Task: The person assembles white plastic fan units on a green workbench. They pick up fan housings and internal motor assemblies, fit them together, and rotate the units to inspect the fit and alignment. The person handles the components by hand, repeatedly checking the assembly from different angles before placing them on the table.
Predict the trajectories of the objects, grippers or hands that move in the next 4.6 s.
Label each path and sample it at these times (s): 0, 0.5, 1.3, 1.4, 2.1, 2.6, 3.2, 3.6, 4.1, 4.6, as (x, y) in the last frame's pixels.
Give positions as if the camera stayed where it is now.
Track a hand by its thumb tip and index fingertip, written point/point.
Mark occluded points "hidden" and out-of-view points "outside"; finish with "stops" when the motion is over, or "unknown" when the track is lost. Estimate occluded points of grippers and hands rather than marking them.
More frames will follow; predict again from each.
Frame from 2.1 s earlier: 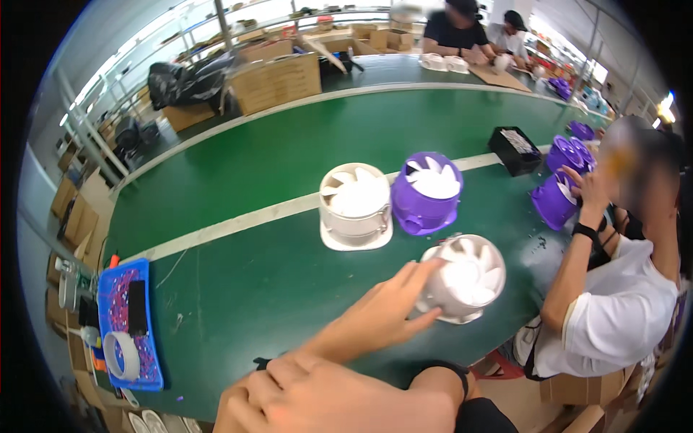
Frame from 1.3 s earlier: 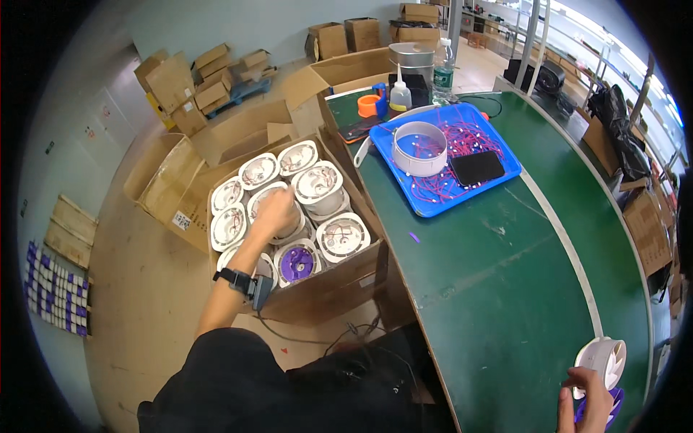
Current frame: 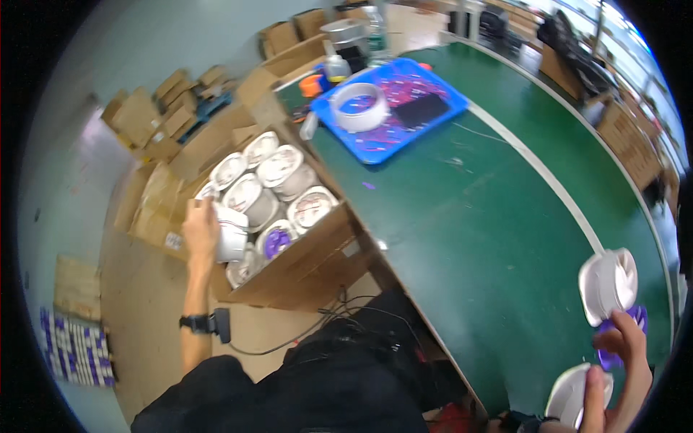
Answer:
white plastic fan unit: (225, 233) (507, 295) (577, 325) stops
white plastic fan unit: (250, 200) (250, 200) (250, 200) (250, 200) (250, 200) (248, 200) (227, 184) (409, 188) (427, 176) (427, 176)
left hand: (210, 208)/(211, 199) (505, 232)/(508, 235) (393, 232)/(401, 218) (362, 205)/(370, 190) (272, 201)/(272, 170) (268, 196)/(277, 173) (210, 165)/(212, 161) (388, 175)/(396, 160) (276, 162)/(276, 156) (296, 180)/(289, 177)
right hand: (589, 378)/(615, 311) outside (459, 410)/(465, 354) (464, 404)/(471, 348) (466, 400)/(467, 340) (468, 396)/(460, 341) (500, 385)/(503, 322) (489, 381)/(486, 321) (511, 363)/(510, 303) (508, 361)/(509, 302)

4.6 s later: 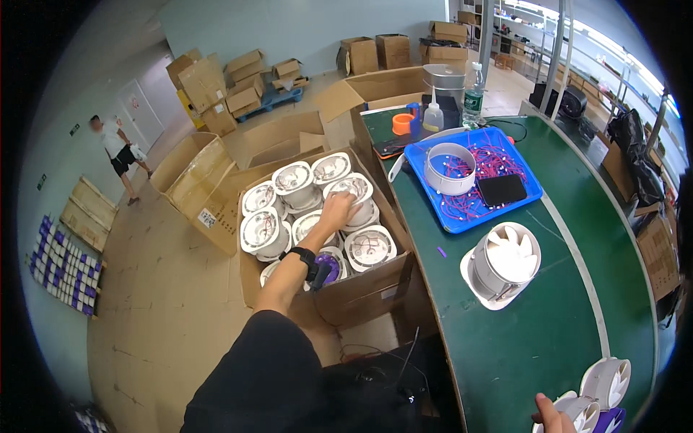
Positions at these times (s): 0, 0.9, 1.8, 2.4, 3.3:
white plastic fan unit: (351, 199) (494, 362) (550, 337) (596, 342) (655, 307)
left hand: (360, 209)/(353, 203) (487, 317)/(494, 328) (520, 364)/(559, 311) (589, 358)/(617, 296) (655, 255)/(655, 255)
right hand: outside/(543, 396) (554, 429)/(556, 419) (556, 420)/(568, 424) (608, 398)/(617, 389) unknown

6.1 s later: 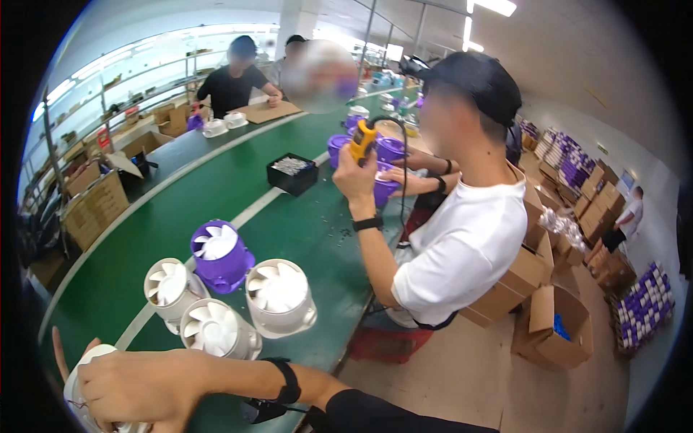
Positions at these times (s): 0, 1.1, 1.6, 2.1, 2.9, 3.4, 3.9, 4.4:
white plastic fan unit: (100, 392) hidden hidden (90, 359) (78, 364) (71, 350) (80, 349) (75, 354)

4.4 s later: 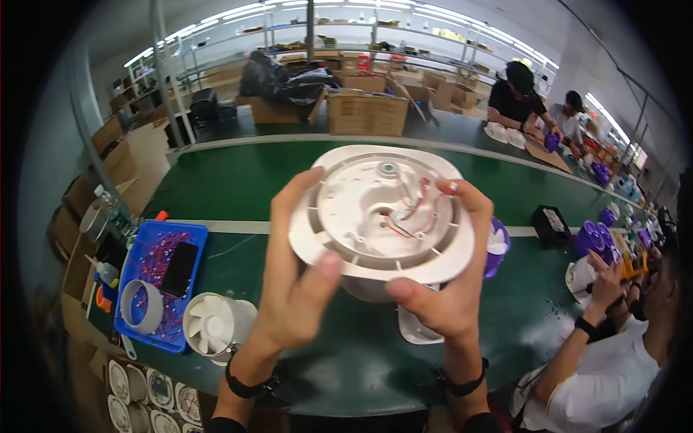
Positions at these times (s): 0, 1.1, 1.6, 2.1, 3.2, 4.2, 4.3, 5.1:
white plastic fan unit: (381, 224) (420, 243) (373, 241) (363, 237) (348, 237) (384, 231) (381, 231) (386, 245)
left hand: (336, 252)/(314, 167) (357, 249)/(336, 175) (280, 212)/(313, 169) (268, 206)/(321, 177) (259, 222)/(300, 206) (316, 198)/(360, 200) (317, 204)/(358, 201) (368, 304)/(300, 157)
right hand: (375, 287)/(448, 178) (503, 185)/(435, 176) (379, 347)/(452, 189) (383, 334)/(451, 190) (354, 348)/(426, 214) (413, 320)/(488, 173) (420, 318)/(488, 172) (489, 241)/(444, 176)

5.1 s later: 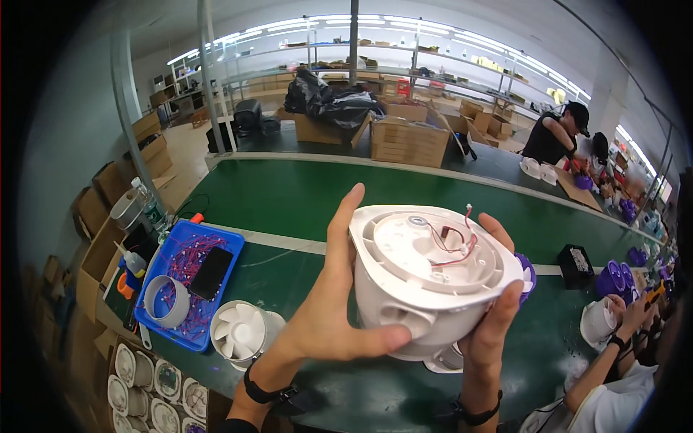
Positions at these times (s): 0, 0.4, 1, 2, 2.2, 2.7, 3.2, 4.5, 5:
white plastic fan unit: (431, 279) (422, 283) (421, 285) (433, 258) (437, 258) (434, 255) (434, 256) (421, 264) (404, 256)
left hand: (411, 331)/(358, 188) (394, 299)/(349, 189) (402, 301)/(355, 196) (387, 277)/(378, 206) (395, 282)/(381, 204) (388, 262)/(379, 254) (390, 269)/(387, 262) (377, 261)/(380, 251) unknown
right hand: (522, 283)/(485, 217) (479, 286)/(475, 215) (488, 259)/(471, 218) (439, 260)/(491, 217) (446, 257)/(495, 218) (433, 258)/(491, 222) (447, 248)/(489, 219) (442, 242)/(472, 222) (426, 230)/(450, 220)

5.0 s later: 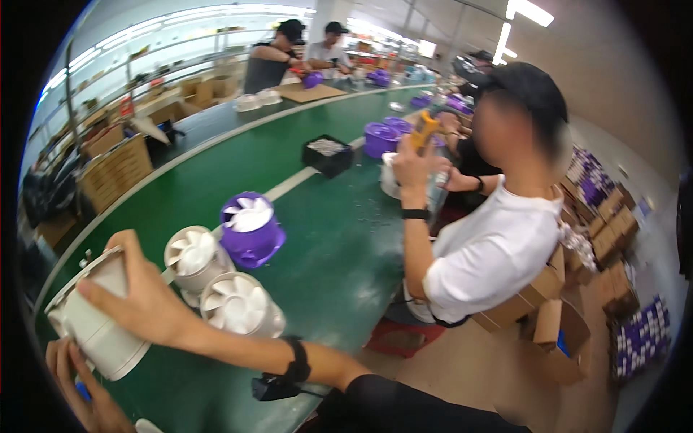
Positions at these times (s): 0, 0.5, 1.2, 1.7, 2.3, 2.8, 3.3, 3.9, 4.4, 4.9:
white plastic fan unit: (100, 316) (97, 327) (105, 303) (113, 320) (111, 320) (105, 323) (116, 316) (104, 341) (83, 303) (103, 308)
right hand: (91, 281)/(113, 245) (91, 283)/(107, 257) (94, 297)/(116, 223) (102, 273)/(115, 236) (109, 325)/(125, 188) (106, 272)/(113, 203) (134, 219)/(122, 211) (109, 259)/(108, 250) (122, 347)/(94, 235) (111, 310)/(114, 226)

